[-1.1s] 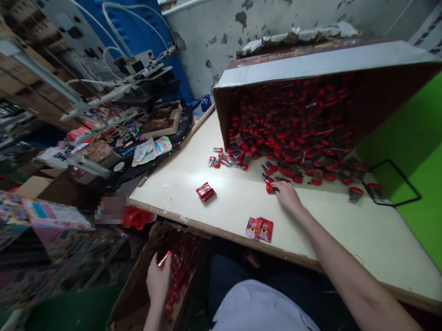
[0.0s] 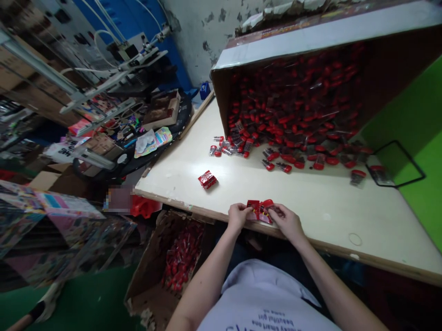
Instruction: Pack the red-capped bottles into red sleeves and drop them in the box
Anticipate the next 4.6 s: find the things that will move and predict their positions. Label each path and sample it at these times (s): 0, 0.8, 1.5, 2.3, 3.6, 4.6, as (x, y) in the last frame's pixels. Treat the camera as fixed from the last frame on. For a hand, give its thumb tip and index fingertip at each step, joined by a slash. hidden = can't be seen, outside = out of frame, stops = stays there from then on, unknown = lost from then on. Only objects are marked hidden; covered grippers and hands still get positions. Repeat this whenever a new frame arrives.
red printed sleeve: (253, 209) (241, 199) (240, 197) (242, 197) (239, 201) (240, 202)
red-capped bottle: (270, 206) (263, 211) (257, 207) (260, 206) (260, 210) (259, 210)
left hand: (251, 207)/(249, 211) (243, 199)/(243, 207) (244, 197)/(246, 202) (244, 198)/(247, 202) (241, 198)/(239, 200) (243, 200)/(243, 203)
right hand: (270, 211)/(269, 207) (264, 217)/(264, 214) (257, 212)/(256, 206) (259, 211)/(258, 206) (259, 216)/(258, 208) (259, 216)/(258, 208)

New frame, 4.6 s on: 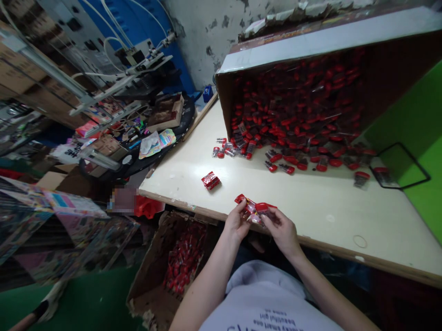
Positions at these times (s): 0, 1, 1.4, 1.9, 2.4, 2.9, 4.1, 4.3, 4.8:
red printed sleeve: (244, 202) (247, 202) (250, 201) (251, 199) (247, 203) (247, 200) (250, 206) (250, 207) (189, 227)
left hand: (247, 200)/(247, 203) (251, 202)/(250, 203) (258, 207)/(254, 203) (259, 207)/(259, 203) (260, 210)/(263, 207) (257, 207)/(260, 208) (258, 212)/(263, 215) (256, 212)/(262, 217) (198, 230)/(196, 233)
right hand: (263, 216)/(262, 209) (261, 217)/(259, 211) (261, 217)/(259, 212) (262, 219)/(259, 212) (261, 221)/(262, 218) (258, 216)/(259, 213) (261, 219)/(259, 207) (260, 218)/(258, 209) (277, 178)/(274, 177)

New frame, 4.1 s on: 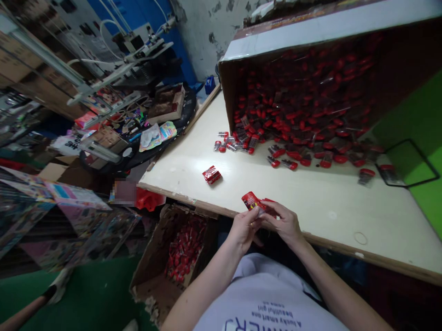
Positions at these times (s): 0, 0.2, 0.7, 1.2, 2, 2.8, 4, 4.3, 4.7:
red printed sleeve: (251, 201) (251, 202) (189, 220) hidden hidden hidden hidden hidden hidden
red printed sleeve: hidden hidden (259, 207) (260, 206) (256, 203) (252, 202) (245, 207) (237, 204) (237, 200)
red-capped bottle: (274, 162) (274, 162) (274, 162) (275, 171) (285, 191) (272, 205) (265, 206) (266, 205) (257, 207)
left hand: (259, 207)/(264, 211) (258, 207)/(263, 212) (198, 223)/(196, 226) (258, 205)/(253, 202) (257, 199)/(256, 206) (256, 199)/(254, 201) (248, 203)/(248, 205) (238, 196)/(239, 199) (239, 193)/(239, 198)
right hand: (262, 215)/(261, 203) (261, 213)/(259, 204) (280, 174)/(277, 172) (278, 174)/(274, 169) (285, 190)/(285, 186) (275, 205)/(280, 198) (269, 206)/(274, 195) (269, 204)/(274, 193) (264, 205)/(266, 194)

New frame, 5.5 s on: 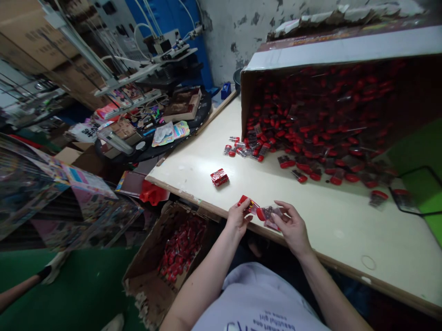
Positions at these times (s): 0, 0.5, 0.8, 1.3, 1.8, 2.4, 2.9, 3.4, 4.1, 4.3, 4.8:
red printed sleeve: (247, 204) (248, 207) (247, 209) (247, 210) (249, 208) (250, 206) (250, 205) (248, 205) (252, 209) (253, 209) (257, 212)
left hand: (250, 198)/(249, 203) (252, 201)/(251, 206) (251, 203)/(250, 206) (250, 204)/(250, 207) (255, 208)/(252, 207) (256, 206)/(257, 210) (259, 208)/(260, 211) (255, 208)/(257, 211) (255, 209)/(260, 214) (255, 209)/(260, 214) (262, 214)/(266, 219)
right hand: (274, 215)/(276, 203) (272, 215)/(275, 206) (272, 216)/(273, 207) (270, 218)/(273, 210) (268, 221)/(274, 215) (264, 224)/(275, 219) (264, 225)/(274, 222) (260, 228)/(269, 222) (259, 226)/(268, 221) (263, 229)/(265, 222) (265, 227)/(269, 223)

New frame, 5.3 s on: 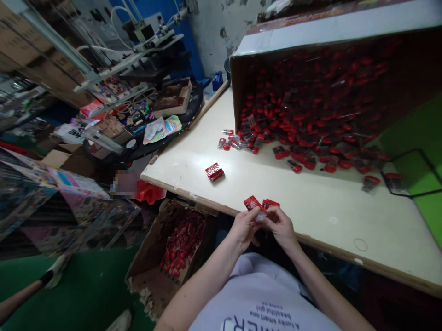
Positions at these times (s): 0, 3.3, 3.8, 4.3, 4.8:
white tissue: (154, 130) (146, 124) (149, 124) (166, 145) (205, 190)
left hand: (259, 207)/(262, 213) (157, 135)/(158, 134) (150, 126)/(151, 124) (162, 155)/(168, 146) (208, 195)/(205, 184)

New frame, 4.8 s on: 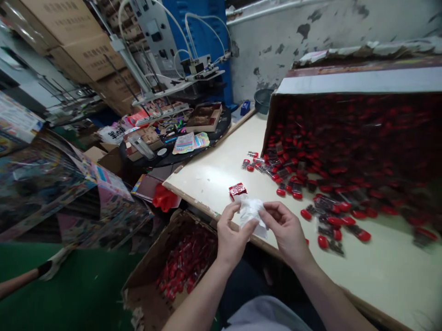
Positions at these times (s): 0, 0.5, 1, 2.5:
white tissue: (250, 212) (250, 222) (247, 228) (254, 223)
left hand: (251, 218)/(246, 206) (239, 212)/(239, 219) (232, 213)/(231, 224) (238, 218)/(241, 220)
right hand: (263, 211)/(263, 207) (268, 216)/(269, 203) (267, 221)/(264, 214) (272, 220)/(269, 222)

